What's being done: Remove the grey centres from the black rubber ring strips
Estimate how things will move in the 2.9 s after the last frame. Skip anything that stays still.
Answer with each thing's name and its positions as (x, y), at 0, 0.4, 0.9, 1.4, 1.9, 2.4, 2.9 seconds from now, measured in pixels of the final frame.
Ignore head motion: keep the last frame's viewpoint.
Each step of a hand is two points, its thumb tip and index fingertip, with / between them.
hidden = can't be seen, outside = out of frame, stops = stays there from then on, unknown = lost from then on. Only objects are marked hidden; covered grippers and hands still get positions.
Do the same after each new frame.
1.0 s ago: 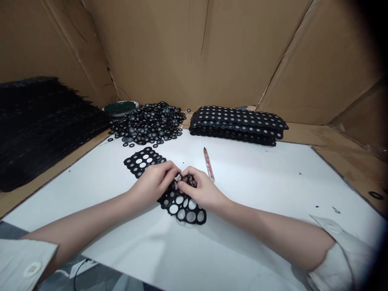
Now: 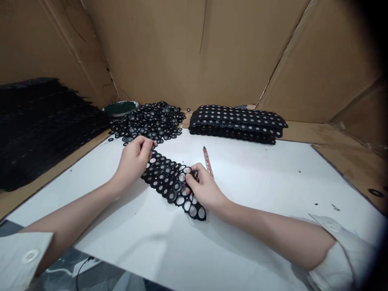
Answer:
black rubber ring strip: (170, 181) (173, 177) (173, 181) (177, 174) (176, 176) (175, 178) (177, 182)
left hand: (159, 147)/(162, 154) (183, 178)/(183, 182) (158, 150)/(162, 158) (183, 184)/(181, 183) (167, 153)/(168, 162) (182, 173)/(181, 178) (168, 155)/(169, 158)
right hand: (185, 173)/(188, 175) (187, 170)/(190, 172) (178, 184)/(189, 176) (184, 174)/(193, 172) (183, 179)/(187, 175) (180, 178)/(184, 174) (179, 182)/(177, 176)

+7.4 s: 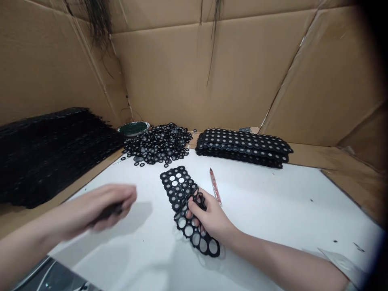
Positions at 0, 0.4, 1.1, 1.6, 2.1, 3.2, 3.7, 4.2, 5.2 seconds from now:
black rubber ring strip: (187, 209) (186, 205) (185, 201) (185, 202) (185, 201) (188, 204) (186, 214) (184, 215) (192, 210)
handful of small black rubber rings: (110, 211) (162, 131) (154, 132) (156, 131) (156, 131) hidden hidden hidden hidden
left hand: (140, 180)/(135, 193) (169, 125)/(168, 126) (150, 119)/(160, 126) (155, 126)/(160, 124) (156, 127)/(160, 124) (164, 121)/(169, 121) (168, 182)/(172, 168) outside/(165, 254) (185, 196)/(189, 169)
right hand: (189, 198)/(191, 203) (189, 198)/(191, 203) (188, 198)/(190, 204) (188, 198)/(190, 203) (189, 199)/(190, 204) (193, 193)/(189, 202) (189, 202)/(188, 212) (189, 203)/(186, 209) (191, 193)/(189, 197)

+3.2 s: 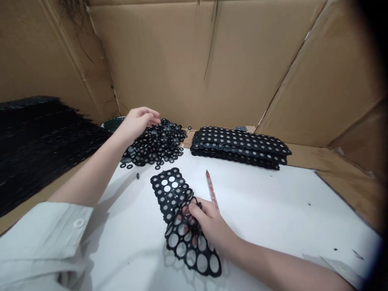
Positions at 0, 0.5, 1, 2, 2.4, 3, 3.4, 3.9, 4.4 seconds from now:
black rubber ring strip: (182, 217) (180, 230) (177, 231) (187, 226) (189, 230) (188, 232) (188, 231) (185, 230) (185, 237)
left hand: (155, 117)/(161, 117) (158, 190)/(164, 173) outside/(154, 285) (179, 208)/(184, 177) (174, 216)/(183, 182) (174, 219)/(181, 192) (172, 214)/(175, 201) (141, 177)/(147, 179) (182, 213)/(189, 201)
right hand: (188, 202)/(184, 213) (183, 215)/(183, 227) (183, 216)/(180, 223) (187, 205)/(184, 209) (188, 203)/(183, 208) (188, 203)/(183, 210) (188, 203)/(182, 211) (185, 208)/(179, 217) (183, 215)/(188, 227)

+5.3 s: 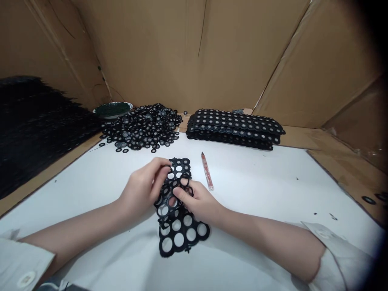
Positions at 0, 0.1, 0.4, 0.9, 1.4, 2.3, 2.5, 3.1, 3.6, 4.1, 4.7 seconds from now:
left hand: (165, 167)/(169, 166) (169, 177)/(177, 172) (176, 185)/(180, 176) (163, 165)/(169, 164) (171, 183)/(180, 171) (169, 173)/(175, 173) (171, 175)/(178, 174) (170, 173)/(174, 169) (170, 179)/(176, 178) (173, 183)/(178, 177) (161, 167)/(166, 163)
right hand: (175, 187)/(172, 199) (174, 188)/(171, 197) (175, 189)/(174, 198) (179, 181)/(178, 184) (178, 181)/(179, 185) (177, 181)/(180, 183) (177, 182)/(179, 185) (176, 183)/(181, 185) (175, 187)/(180, 184) (175, 187)/(180, 188) (179, 184)/(181, 181)

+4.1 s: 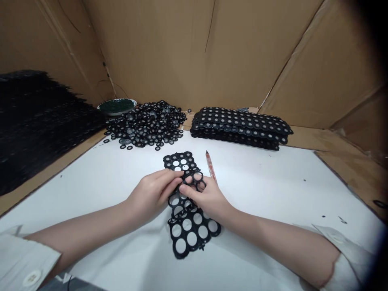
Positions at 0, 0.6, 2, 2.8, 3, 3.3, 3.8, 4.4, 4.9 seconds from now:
black rubber ring strip: (188, 203) (190, 202) (189, 205) (187, 209) (185, 209) (185, 208) (184, 211) stops
left hand: (178, 181)/(184, 175) (167, 164)/(172, 160) (160, 158)/(161, 164) (163, 164)/(161, 170) (177, 183)/(170, 189) (167, 166)/(170, 169) (136, 137)/(129, 134) (134, 144)/(128, 140) (178, 191)/(165, 188)
right hand: (181, 185)/(185, 186) (184, 183)/(187, 179) (190, 193)/(176, 181) (182, 202)/(172, 194) (179, 212)/(179, 205) (181, 188)/(173, 197) (181, 188)/(172, 203) (182, 185)/(171, 193) (180, 190)/(182, 206)

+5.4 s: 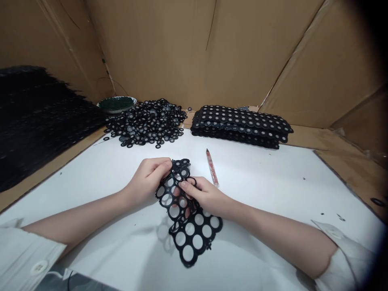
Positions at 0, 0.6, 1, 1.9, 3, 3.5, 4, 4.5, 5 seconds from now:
left hand: (170, 160)/(159, 175) (184, 184)/(175, 188) (179, 177)/(173, 191) (176, 177)/(181, 179) (178, 175)/(174, 181) (180, 177)/(178, 188) (177, 178)/(174, 188) (183, 184)/(178, 193) (157, 154)/(153, 169)
right hand: (180, 182)/(173, 196) (181, 193)/(179, 195) (183, 193)/(175, 199) (187, 187)/(181, 189) (182, 187)/(181, 189) (181, 187)/(179, 190) (181, 184)/(182, 191) (181, 187)/(186, 193) (181, 186)/(185, 187)

